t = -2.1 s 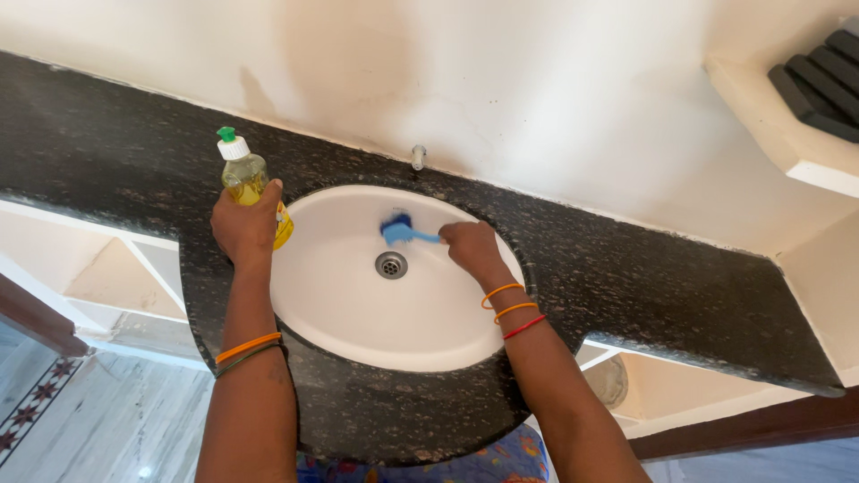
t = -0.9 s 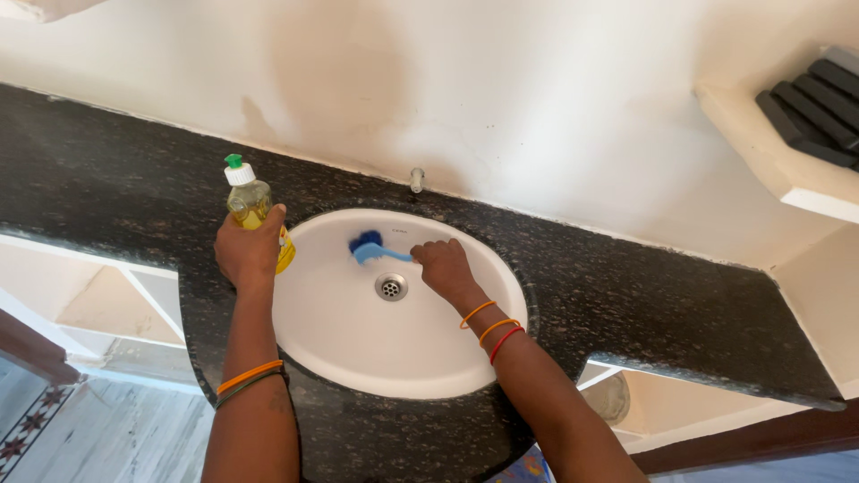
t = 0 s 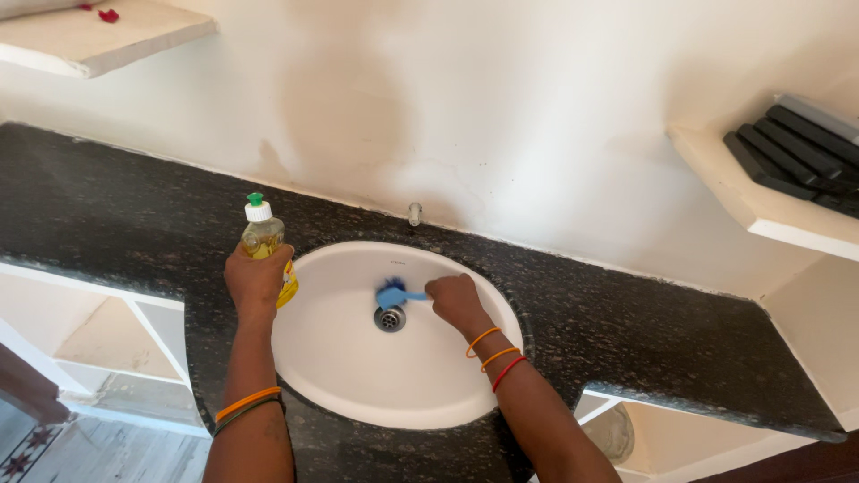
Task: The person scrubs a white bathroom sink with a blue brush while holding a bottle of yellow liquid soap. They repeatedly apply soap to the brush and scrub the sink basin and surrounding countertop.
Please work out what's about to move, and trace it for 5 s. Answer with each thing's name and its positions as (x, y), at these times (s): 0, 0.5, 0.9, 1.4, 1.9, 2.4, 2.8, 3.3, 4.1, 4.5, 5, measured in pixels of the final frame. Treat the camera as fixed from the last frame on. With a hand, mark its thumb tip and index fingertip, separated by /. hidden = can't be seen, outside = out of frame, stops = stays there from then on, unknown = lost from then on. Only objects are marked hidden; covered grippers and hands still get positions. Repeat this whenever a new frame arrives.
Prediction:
bottle of yellow liquid soap: (267, 248) (266, 245) (267, 248) (270, 246) (244, 241) (255, 233) (257, 234) stops
blue scrub brush: (407, 295) (409, 293) (409, 286) (398, 266) (399, 274) (405, 272) (391, 264) (383, 270) (459, 309) (373, 276) (480, 282)
left hand: (288, 249)/(271, 239) (291, 238)/(271, 235) (292, 247)/(275, 240) (295, 242)/(278, 234) (282, 230)/(232, 215) (289, 248)/(245, 223) (285, 248)/(246, 223) (288, 250)/(251, 223) stops
right hand: (436, 291)/(428, 294) (438, 288)/(432, 290) (442, 287)/(433, 289) (434, 272)/(430, 273) (434, 278)/(432, 279) (438, 275)/(433, 279) (430, 274)/(424, 276) (420, 279)/(418, 281) (489, 309)/(483, 308) (400, 273)/(401, 273) (510, 271)/(514, 275)

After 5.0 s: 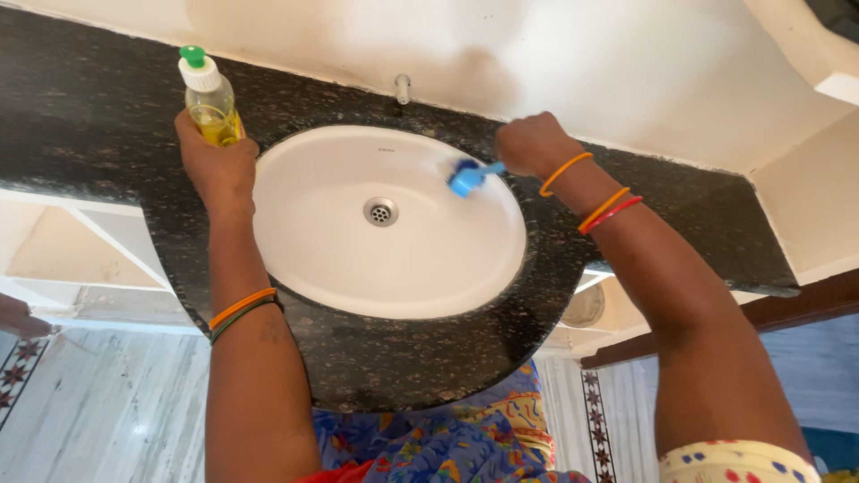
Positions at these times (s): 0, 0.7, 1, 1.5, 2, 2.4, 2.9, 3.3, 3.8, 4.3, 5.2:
bottle of yellow liquid soap: (216, 117) (212, 120) (210, 121) (211, 120) (216, 123) (213, 125) (216, 131) (201, 130) (179, 131) (193, 120) (204, 133)
blue scrub brush: (479, 173) (492, 160) (516, 241) (361, 197) (361, 239) (381, 231) (352, 258) (318, 189) (287, 201) (426, 288) (534, 230)
left hand: (251, 148)/(204, 107) (252, 150)/(198, 106) (251, 151)/(200, 108) (248, 147)/(196, 105) (252, 150)/(206, 112) (255, 153)/(205, 113) (254, 155)/(212, 123) (243, 152)/(193, 113) (227, 143)/(172, 107) (234, 144)/(186, 105) (249, 153)/(200, 112)
right hand: (513, 159)/(516, 164) (537, 162)/(527, 160) (546, 218)/(543, 223) (387, 205)/(385, 204) (398, 225)/(405, 235) (415, 214)/(418, 224) (386, 233)/(387, 241) (350, 206)/(349, 217) (328, 214)/(316, 213) (474, 275)/(461, 279) (576, 231)/(560, 227)

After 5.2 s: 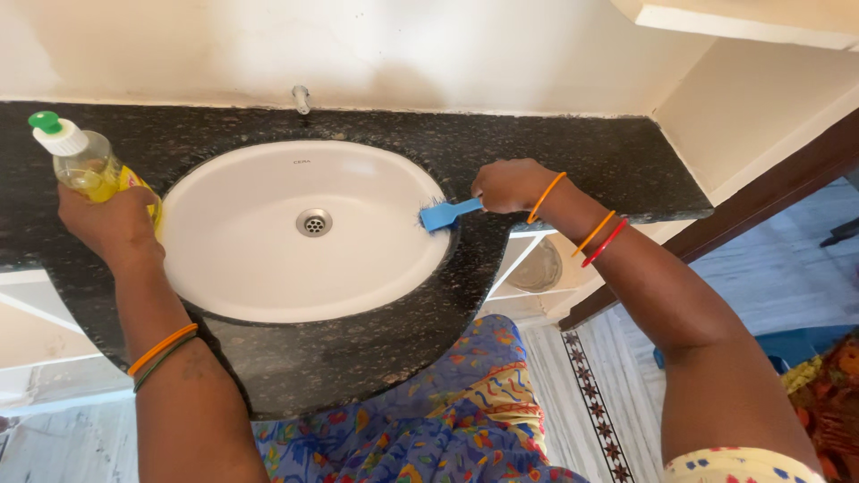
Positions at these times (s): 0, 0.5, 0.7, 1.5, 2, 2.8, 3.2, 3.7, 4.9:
bottle of yellow liquid soap: (99, 180) (89, 180) (87, 182) (90, 173) (90, 171) (92, 172) (90, 173) (98, 170) (77, 173)
blue scrub brush: (452, 211) (363, 159) (406, 164) (445, 212) (426, 259) (381, 125) (392, 118) (467, 264) (444, 245)
left hand: (153, 192)/(91, 160) (143, 193)/(81, 161) (144, 191)/(83, 162) (148, 184)/(82, 157) (148, 173)/(88, 154) (144, 176)/(88, 160) (145, 177)/(88, 161) (156, 179)/(96, 154) (136, 176)/(73, 156)
right hand: (488, 204)/(476, 203) (397, 153)/(401, 156) (448, 158)/(439, 159) (477, 204)/(480, 212) (464, 237)/(473, 245) (404, 128)/(401, 118) (422, 120)/(417, 113) (513, 248)/(497, 239) (482, 223)/(463, 217)

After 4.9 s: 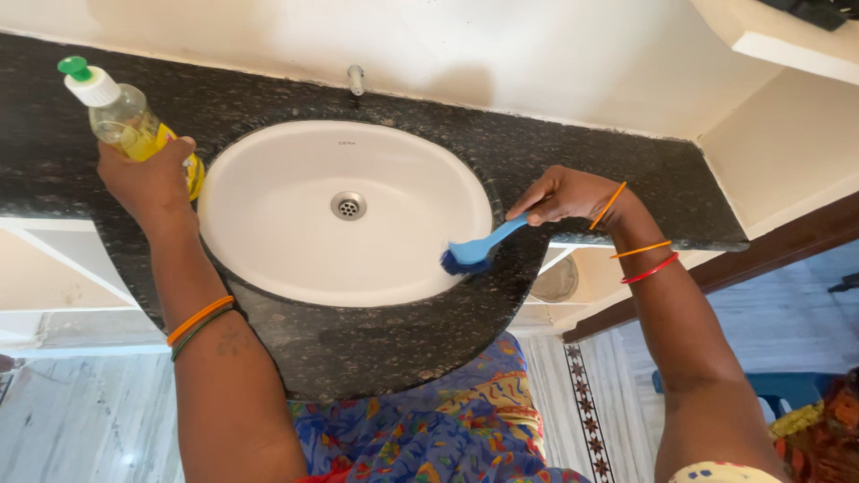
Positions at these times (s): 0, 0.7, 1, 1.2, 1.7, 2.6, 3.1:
bottle of yellow liquid soap: (134, 131) (106, 139) (113, 130) (148, 132) (228, 143) (241, 157) (242, 157)
blue scrub brush: (486, 244) (259, 238) (290, 155) (348, 154) (317, 192) (378, 184) (363, 225)
left hand: (191, 140)/(131, 113) (151, 123)/(90, 121) (162, 121)/(109, 115) (192, 128)/(147, 117) (263, 158)/(228, 149) (275, 176)/(243, 163) (274, 176)/(241, 164)
right hand: (528, 227)/(509, 219) (313, 231)/(301, 226) (327, 172)/(328, 164) (384, 164)/(384, 158) (344, 197)/(337, 195) (396, 183)/(396, 181) (392, 199)/(392, 201)

